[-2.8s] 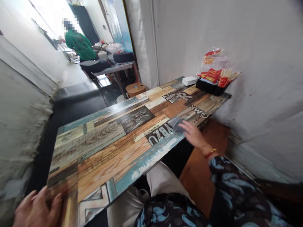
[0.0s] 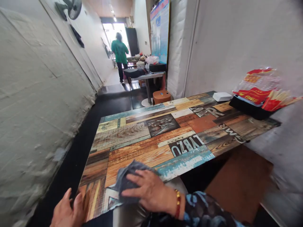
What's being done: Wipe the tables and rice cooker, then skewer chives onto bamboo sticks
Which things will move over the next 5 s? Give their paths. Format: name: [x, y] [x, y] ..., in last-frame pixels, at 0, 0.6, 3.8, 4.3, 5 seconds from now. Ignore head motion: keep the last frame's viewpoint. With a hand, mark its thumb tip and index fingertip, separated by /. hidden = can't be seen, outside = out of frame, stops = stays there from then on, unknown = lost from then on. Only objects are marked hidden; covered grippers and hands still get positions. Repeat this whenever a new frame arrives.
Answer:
grey cleaning cloth: [131, 180] [191, 146] hidden [137, 174] [128, 171]
left hand: [81, 193]/[72, 189] [97, 155]/[93, 149] [96, 146]/[86, 139] [94, 149]/[91, 144] [120, 165]/[115, 155]
right hand: [136, 200]/[123, 194] [193, 147]/[190, 134] unknown

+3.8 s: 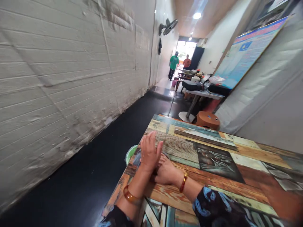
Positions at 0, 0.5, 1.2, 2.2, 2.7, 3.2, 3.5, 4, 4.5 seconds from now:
grey cleaning cloth: hidden [202, 220] [180, 195] [160, 163] [216, 207] outside [225, 225] [276, 223] [269, 196]
left hand: [161, 143]/[157, 131] [162, 146]/[158, 138] [178, 183]/[171, 163] [165, 167]/[162, 152] [220, 222]/[222, 198] outside/[232, 199] [174, 191]/[172, 173] [175, 193]/[173, 174] [177, 193]/[174, 174]

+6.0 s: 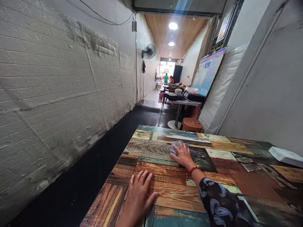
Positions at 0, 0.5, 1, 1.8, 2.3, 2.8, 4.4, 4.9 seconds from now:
grey cleaning cloth: [177, 149] [177, 189] [253, 185] [193, 207] [226, 179] [245, 162] [120, 183] [163, 219]
left hand: [154, 192]/[152, 174] [154, 192]/[152, 175] [155, 194]/[153, 176] [155, 190]/[154, 175] [156, 191]/[154, 175] [156, 194]/[155, 174] [150, 192]/[145, 173] [117, 186]/[113, 173]
right hand: [171, 154]/[174, 146] [181, 214]/[169, 192] [244, 186]/[246, 178] outside/[193, 214] unknown

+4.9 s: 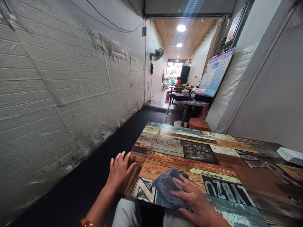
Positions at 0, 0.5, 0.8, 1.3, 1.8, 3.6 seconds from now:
grey cleaning cloth: [170, 188] [177, 192] [140, 182] [163, 190] [218, 171] [174, 162]
left hand: [134, 164]/[130, 155] [134, 165]/[132, 155] [132, 164]/[130, 156] [133, 165]/[131, 156] [154, 170]/[153, 158] [156, 181]/[152, 166]
right hand: [183, 212]/[171, 193] [180, 225]/[173, 199] [137, 214]/[133, 191] [174, 215]/[163, 198] [233, 173]/[219, 163] [173, 172]/[171, 161]

